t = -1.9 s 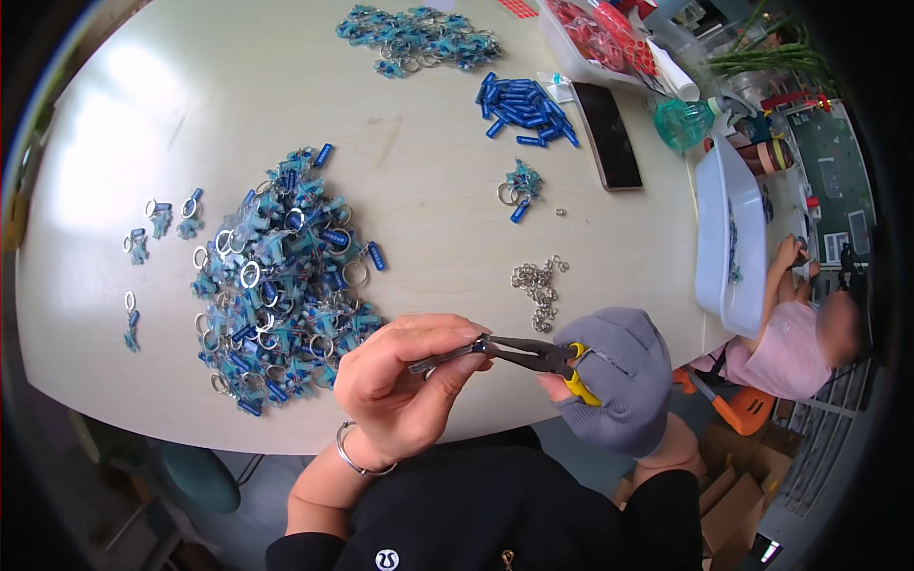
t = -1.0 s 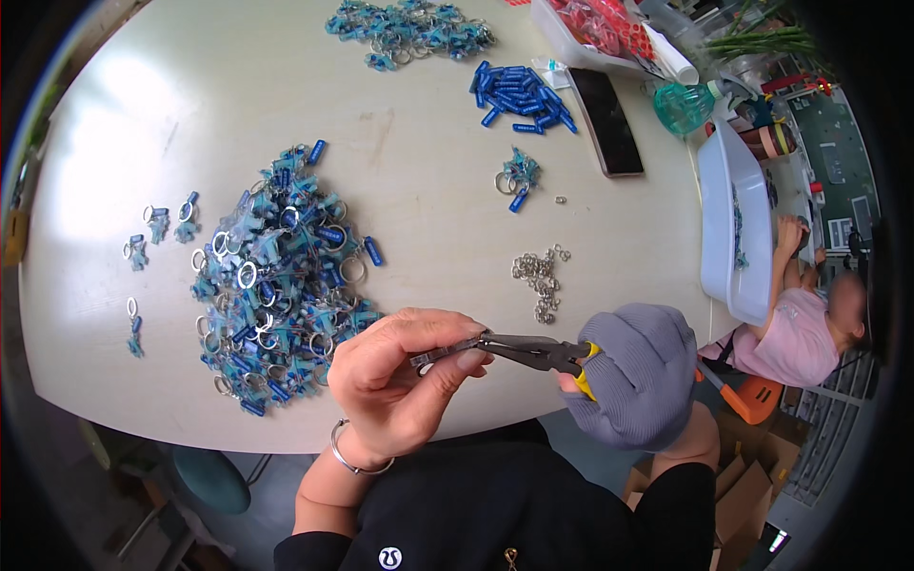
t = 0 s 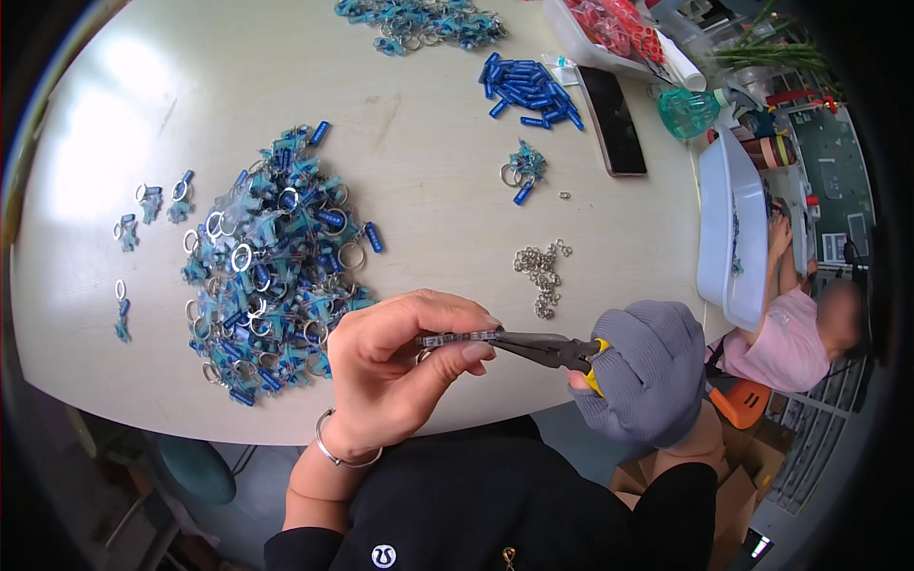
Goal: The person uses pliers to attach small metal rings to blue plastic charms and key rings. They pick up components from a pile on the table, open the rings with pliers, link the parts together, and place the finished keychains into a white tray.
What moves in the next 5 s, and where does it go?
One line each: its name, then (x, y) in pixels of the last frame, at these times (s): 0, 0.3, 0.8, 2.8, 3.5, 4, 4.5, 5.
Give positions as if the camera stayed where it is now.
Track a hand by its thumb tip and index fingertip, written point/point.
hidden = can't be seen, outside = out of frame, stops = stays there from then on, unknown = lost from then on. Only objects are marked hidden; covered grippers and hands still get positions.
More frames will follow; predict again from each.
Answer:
yellow-handled pliers: (574, 354) (560, 352) (523, 366) (567, 337) (565, 340) (569, 342) (552, 341) (555, 337)
blue airplane keychain: (457, 338) (454, 331) (430, 336) (464, 320) (465, 322) (455, 296) (445, 304) (439, 312)
left hand: (482, 348)/(483, 326) (482, 343)/(470, 317) (466, 344)/(428, 324) (468, 346)/(460, 294) (474, 344)/(455, 292) (474, 323)/(439, 266) (464, 329)/(417, 271) (467, 330)/(420, 269)
right hand: (577, 375)/(596, 358) (542, 384)/(568, 374) (495, 391)/(518, 382) (582, 350)/(601, 334) (581, 361)/(586, 337) (559, 363)/(589, 348) (554, 355)/(576, 346) (552, 356)/(574, 348)

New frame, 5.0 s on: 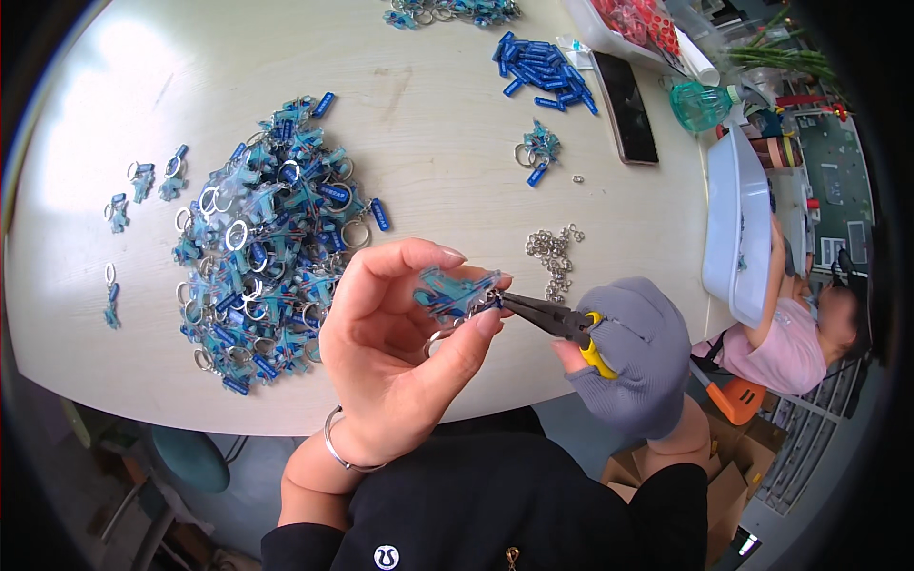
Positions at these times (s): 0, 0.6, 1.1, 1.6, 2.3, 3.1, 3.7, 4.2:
yellow-handled pliers: (571, 325) (566, 316) (552, 308) (607, 216) (636, 191) (585, 200) (586, 204) (589, 260)
blue airplane keychain: (457, 295) (453, 297) (446, 293) (364, 181) hidden hidden hidden hidden
blue airplane keychain: (543, 140) (543, 140) (543, 140) (543, 140) (538, 136) (504, 214) (503, 232) (514, 270)
left hand: (487, 316)/(437, 247) (473, 309)/(422, 247) (467, 299)/(417, 249) (385, 182)/(382, 151) (530, 153)/(510, 135) (505, 253)/(512, 228) (526, 262)/(520, 246) (540, 300)/(532, 288)
right hand: (566, 344)/(592, 338) (566, 331)/(586, 323) (555, 323)/(569, 320) (589, 252)/(584, 252) (625, 207)/(603, 213) (572, 230)/(578, 225) (569, 235)/(573, 231) (552, 294)/(562, 284)

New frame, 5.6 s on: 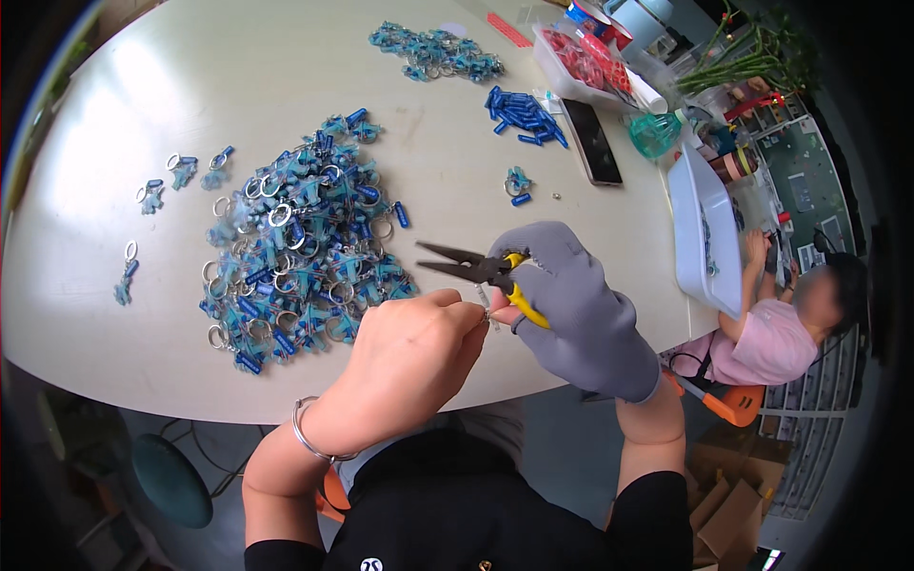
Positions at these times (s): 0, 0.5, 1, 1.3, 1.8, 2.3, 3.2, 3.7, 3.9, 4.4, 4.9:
yellow-handled pliers: (493, 271) (529, 268) (487, 252) (507, 134) (499, 128) (499, 222) (518, 253) (520, 270) (521, 269) (520, 277) (487, 249)
blue airplane keychain: hidden (461, 311) (422, 277) (416, 256) (424, 280) (416, 290) (446, 286) (443, 291) (439, 292) (431, 293) (423, 294)
blue oblong tag: (501, 127) (501, 127) (501, 127) (496, 150) (483, 202) (463, 281) (463, 275) (458, 289) (459, 290) (456, 291) (438, 280)
small metal jump ring: (487, 315) (480, 303) (449, 273) (437, 252) (449, 274) (445, 282) (441, 279) hidden hidden hidden hidden
left hand: (475, 333)/(468, 324) (477, 322)/(475, 303) (441, 289)/(440, 271) (434, 259)/(431, 259) (446, 283)/(439, 282) (438, 296)/(432, 282) (442, 288)/(444, 282) (436, 295)/(426, 287) (442, 306)/(415, 293) (437, 303)/(402, 275) (424, 279)/(409, 261)
right hand: (507, 310)/(510, 296) (488, 302)/(494, 287) (457, 282)/(464, 262) (506, 164)/(507, 153) (512, 155)/(517, 140) (468, 265)/(468, 260) (467, 271)/(489, 268) (457, 293)/(477, 269) (458, 296)/(478, 271) (455, 295)/(474, 273) (452, 282)/(468, 282)

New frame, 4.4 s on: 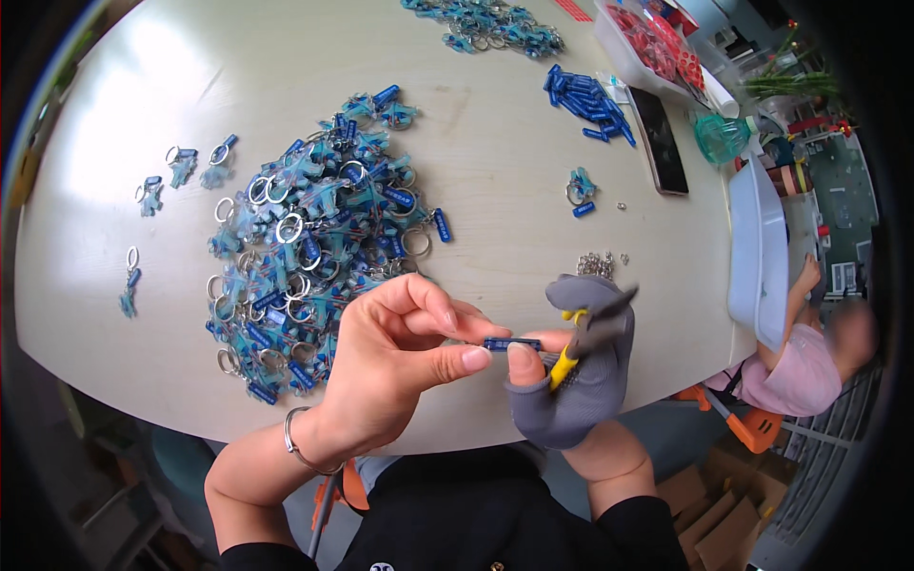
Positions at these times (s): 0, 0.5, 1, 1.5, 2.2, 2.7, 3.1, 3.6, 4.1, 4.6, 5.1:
yellow-handled pliers: (586, 331) (546, 282) (522, 275) (546, 312) (563, 324) (561, 351) (551, 357) (545, 349) (545, 361) (546, 348) (557, 316)
blue airplane keychain: (480, 353) (471, 350) (464, 334) (456, 330) (437, 318) (453, 337) (440, 335) (442, 343) (445, 355) (434, 351) (436, 300)
blue oblong tag: (508, 344) (481, 320) (479, 313) (474, 307) hidden hidden hidden hidden hidden hidden hidden
small metal jump ring: hidden hidden hidden (468, 298) (483, 307) (478, 326) (469, 313) (471, 325) (472, 337) (468, 327) hidden
left hand: (484, 358)/(442, 320) (469, 320)/(451, 295) (468, 307)/(441, 283) (463, 299)/(442, 274) (481, 327)/(474, 293) (465, 334)/(463, 312) (462, 328)/(457, 305) (462, 336)/(462, 312) (457, 343)/(464, 318) (453, 337)/(458, 311) (444, 297)/(450, 272)
right hand: (505, 343)/(531, 321) (501, 320)/(520, 319) (496, 313)/(513, 319) (557, 342)/(576, 318) (564, 352)/(585, 337) (563, 367)/(584, 357) (539, 372)/(564, 354) (541, 370)/(564, 355) (541, 384)/(559, 359) (536, 366)/(566, 351) (544, 347)/(557, 331)

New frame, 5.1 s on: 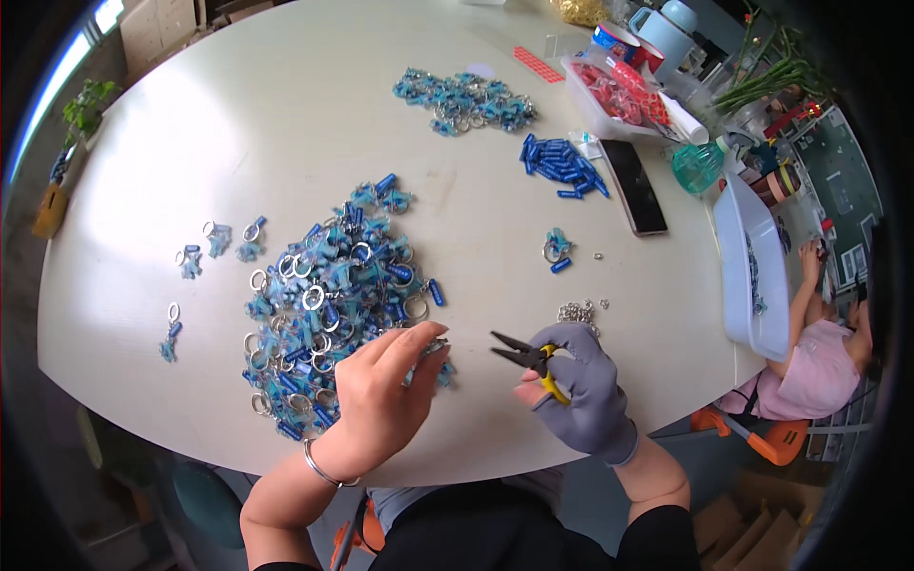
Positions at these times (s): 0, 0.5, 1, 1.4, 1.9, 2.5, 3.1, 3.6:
yellow-handled pliers: (537, 360) (643, 297) (619, 316) (597, 313) (624, 305) (645, 307) (643, 298) (653, 288)
bunch of blue airplane charms with key rings: (464, 101) (464, 101) (464, 101) (472, 108) (495, 118) (534, 171) (515, 166) (533, 179)
left hand: (437, 349)/(438, 329) (408, 241)/(391, 189) (432, 200)/(375, 159) (455, 91)/(429, 76) (480, 126)/(455, 108) (542, 151)/(523, 118) (544, 118)/(529, 100) (535, 139)/(534, 112)
right hand: (527, 387)/(538, 373) (626, 307)/(626, 309) (604, 334)/(610, 328) (586, 329)/(602, 323) (610, 319)/(624, 312) (630, 316)/(644, 316) (631, 305)/(644, 305) (638, 296)/(652, 293)

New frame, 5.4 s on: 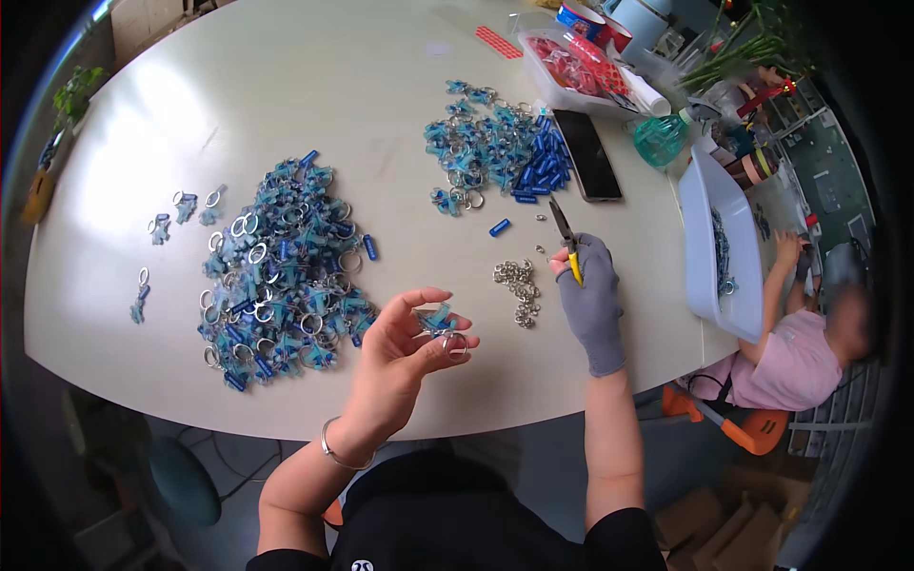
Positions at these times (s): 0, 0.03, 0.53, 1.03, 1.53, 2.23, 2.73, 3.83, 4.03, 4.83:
yellow-handled pliers: (570, 244) (569, 245) (495, 338) (492, 334) (492, 332) (473, 323) (465, 318) (476, 334) (493, 304) (473, 308)
blue airplane keychain: (443, 327) (443, 331) (446, 360) (437, 349) (431, 345) (420, 327) (425, 340) (429, 358) stops
blue oblong tag: (500, 227) (500, 227) (500, 227) (500, 227) (500, 227) (500, 227) (500, 227) (500, 227) (500, 227) (458, 330)
small metal jump ring: hidden hidden (468, 368) (465, 361) (465, 354) (447, 346) (445, 343) (446, 355) (446, 357) (442, 342)
left hand: (453, 336)/(451, 298) (453, 339)/(452, 303) (448, 359)/(448, 346) (427, 345)/(443, 329) (428, 362)/(444, 308) (423, 334)/(427, 320) (428, 349)/(435, 331) (438, 363)/(439, 349) (435, 363)/(436, 353) (434, 348)/(430, 342)
right hand: (553, 266)/(559, 264) (552, 268)/(558, 266) (478, 367)/(482, 358) (477, 362)/(480, 353) (473, 357)/(479, 349) (454, 351)/(465, 338) (453, 349)/(459, 333) (455, 355)/(465, 340) (483, 318)/(491, 305) (480, 327)/(488, 306)

